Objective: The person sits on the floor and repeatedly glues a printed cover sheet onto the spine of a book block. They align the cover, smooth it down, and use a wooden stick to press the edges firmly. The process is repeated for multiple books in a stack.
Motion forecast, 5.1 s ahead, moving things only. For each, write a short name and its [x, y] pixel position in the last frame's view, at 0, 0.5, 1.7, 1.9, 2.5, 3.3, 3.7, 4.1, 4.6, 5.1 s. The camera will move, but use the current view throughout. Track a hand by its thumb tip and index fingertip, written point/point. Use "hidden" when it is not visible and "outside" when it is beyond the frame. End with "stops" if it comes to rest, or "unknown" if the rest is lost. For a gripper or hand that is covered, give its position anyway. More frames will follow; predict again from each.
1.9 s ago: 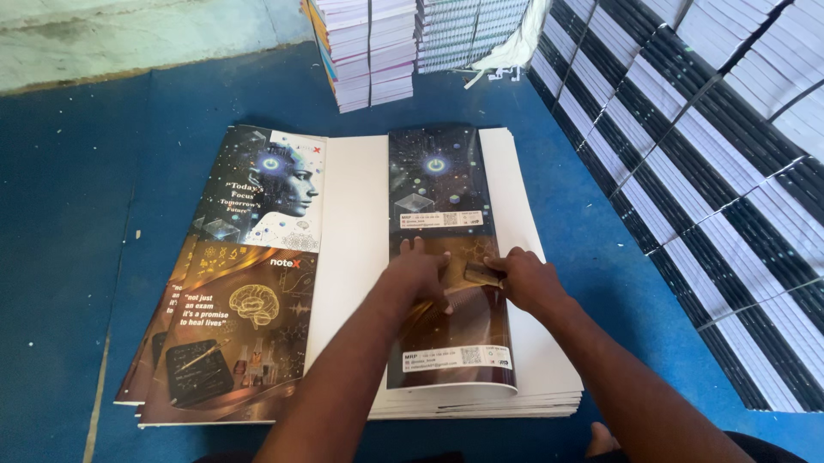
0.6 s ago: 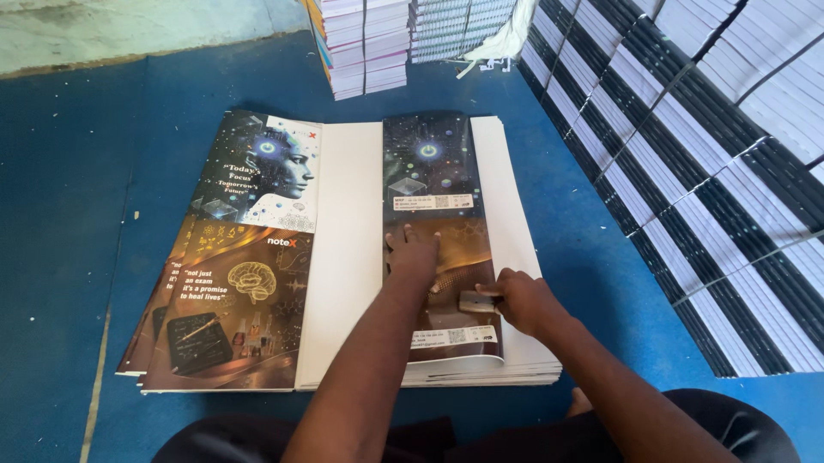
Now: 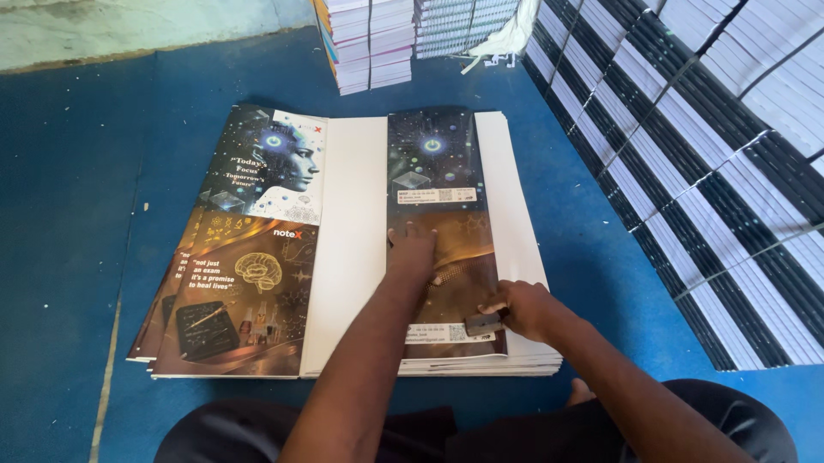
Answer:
dark wooden stick: [487, 322] [497, 348] [590, 274] [594, 276] [597, 282] stops
printed notebook cover sheet: [442, 224] [443, 225] [446, 222] [446, 222] [444, 224] [418, 219] [395, 167] [340, 197] [274, 213] [252, 225]
left hand: [434, 283]/[434, 230] [437, 285]/[432, 232] [440, 288]/[434, 232] [439, 288]/[435, 232] [438, 286]/[430, 240] [469, 265]/[454, 251] [400, 232]/[387, 188] [316, 229]/[301, 181] [223, 237]/[215, 198] [176, 265]/[181, 230]
right hand: [503, 321]/[481, 311] [507, 341]/[486, 332] [590, 272]/[590, 254] [585, 258]/[601, 257] [498, 269]/[506, 259] [496, 245]/[471, 250] [495, 253]/[483, 263] [494, 255]/[485, 265] [495, 272]/[496, 266] [508, 270]/[511, 258]

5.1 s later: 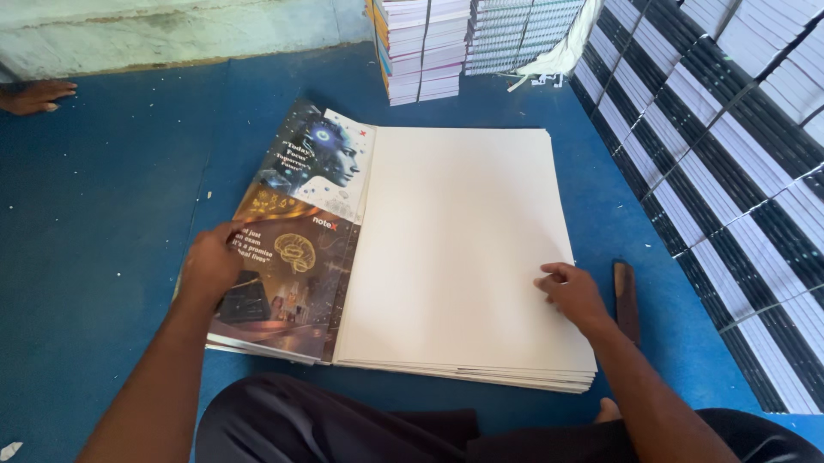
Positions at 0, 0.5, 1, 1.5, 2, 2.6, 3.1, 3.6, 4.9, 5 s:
left hand: [232, 249]/[239, 219] [253, 264]/[241, 235] [332, 253]/[325, 236] [366, 274]/[352, 256] [359, 273]/[346, 263] [352, 291]/[351, 295] [363, 314]/[352, 320] [361, 310]/[345, 299] [362, 316]/[342, 314] [363, 312]/[343, 309]
right hand: [537, 283]/[542, 271] [551, 291]/[582, 283] [550, 290]/[576, 284] [564, 272]/[582, 271] [569, 265]/[570, 267] [569, 266]/[566, 264] [558, 283]/[565, 282] [555, 288]/[572, 273] [552, 295]/[564, 297] [554, 295]/[568, 296]

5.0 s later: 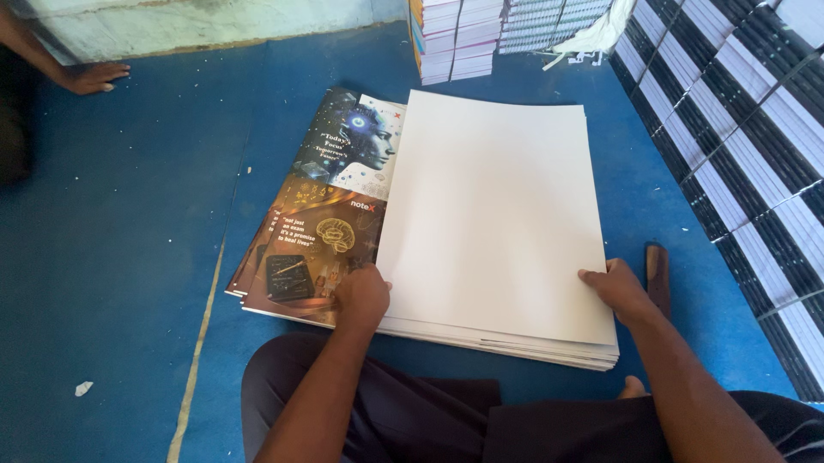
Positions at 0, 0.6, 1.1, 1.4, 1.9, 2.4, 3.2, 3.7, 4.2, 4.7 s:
left hand: [390, 283]/[371, 280] [392, 279]/[378, 291] [393, 274]/[392, 283] [403, 265]/[405, 283] [377, 235]/[417, 267] [393, 281]/[407, 280] [427, 288]/[443, 290] [450, 290]/[460, 290] [467, 297]/[477, 297] [482, 298]/[494, 300]

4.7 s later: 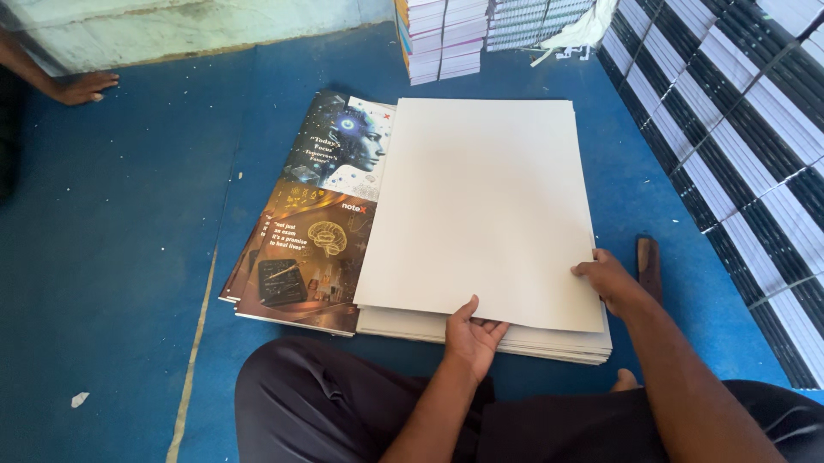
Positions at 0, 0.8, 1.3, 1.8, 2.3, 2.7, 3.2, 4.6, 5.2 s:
printed notebook cover sheet: [482, 206] [482, 204] [489, 202] [490, 201] [488, 199] [490, 198] [502, 200] [523, 210] [522, 207]
left hand: [474, 294]/[487, 296] [471, 294]/[495, 291] [507, 295]/[515, 301] [525, 298]/[532, 301] [540, 294]/[542, 300] [542, 298]/[541, 299] [363, 257]/[377, 250] [420, 262]/[413, 248] [434, 266]/[427, 250]
right hand: [572, 267]/[583, 256] [575, 265]/[585, 256] [584, 264]/[585, 271] [582, 265]/[579, 263] [579, 264]/[576, 264] [578, 260]/[575, 259] [599, 256]/[606, 249] [635, 242]/[644, 242] [589, 219]/[601, 213]

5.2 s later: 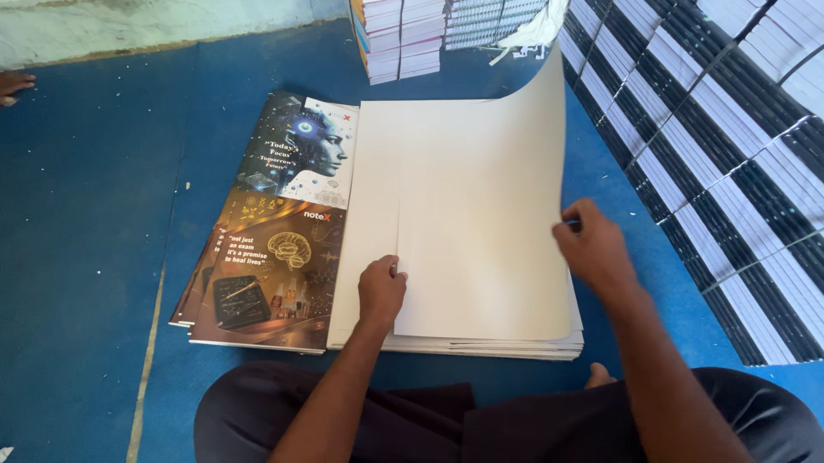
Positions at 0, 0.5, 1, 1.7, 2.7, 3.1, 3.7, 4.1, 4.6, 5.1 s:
printed notebook cover sheet: [489, 212] [493, 198] [460, 191] [453, 190] [448, 203] stops
left hand: [404, 275]/[395, 258] [402, 275]/[412, 252] [428, 236]/[429, 244] [416, 235]/[416, 239] [407, 243]/[394, 242] [405, 244]/[395, 242] [396, 243]/[395, 240] [398, 246]/[396, 245] stops
right hand: [555, 224]/[566, 217] [457, 248]/[477, 222] [423, 262]/[425, 238] [466, 193]/[493, 157] [451, 209]/[483, 176] stops

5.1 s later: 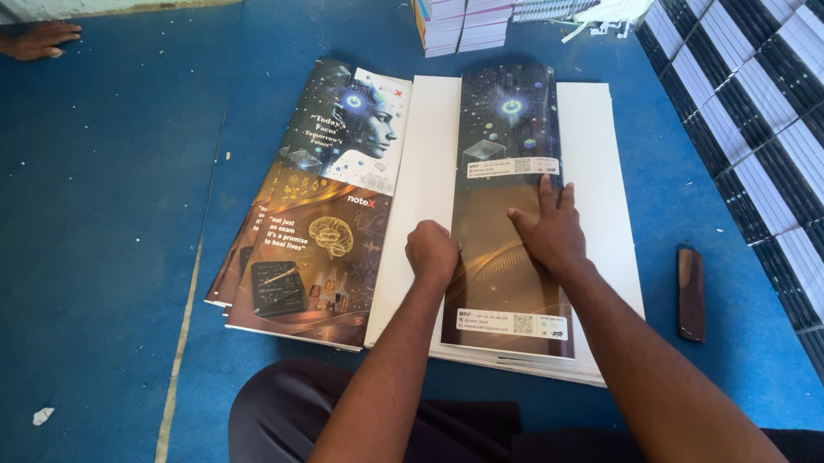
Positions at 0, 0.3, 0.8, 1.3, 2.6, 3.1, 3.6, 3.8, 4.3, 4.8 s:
dark wooden stick: [691, 293] [691, 293] [691, 293] [691, 293] [691, 293] [691, 293] [691, 293] [683, 288] [681, 277] [588, 197]
left hand: [456, 245]/[447, 238] [447, 237]/[446, 234] [461, 237]/[463, 226] [485, 253]/[471, 223] [492, 228]/[497, 192] [500, 241]/[495, 191] [504, 247]/[495, 189] stops
right hand: [510, 212]/[548, 175] [510, 214]/[546, 176] [507, 216]/[545, 176] [508, 217]/[547, 180] [509, 198]/[541, 165] [521, 191]/[538, 169] [625, 222]/[632, 220] [663, 253]/[677, 265] [666, 277]/[694, 273] [590, 213]/[584, 188]

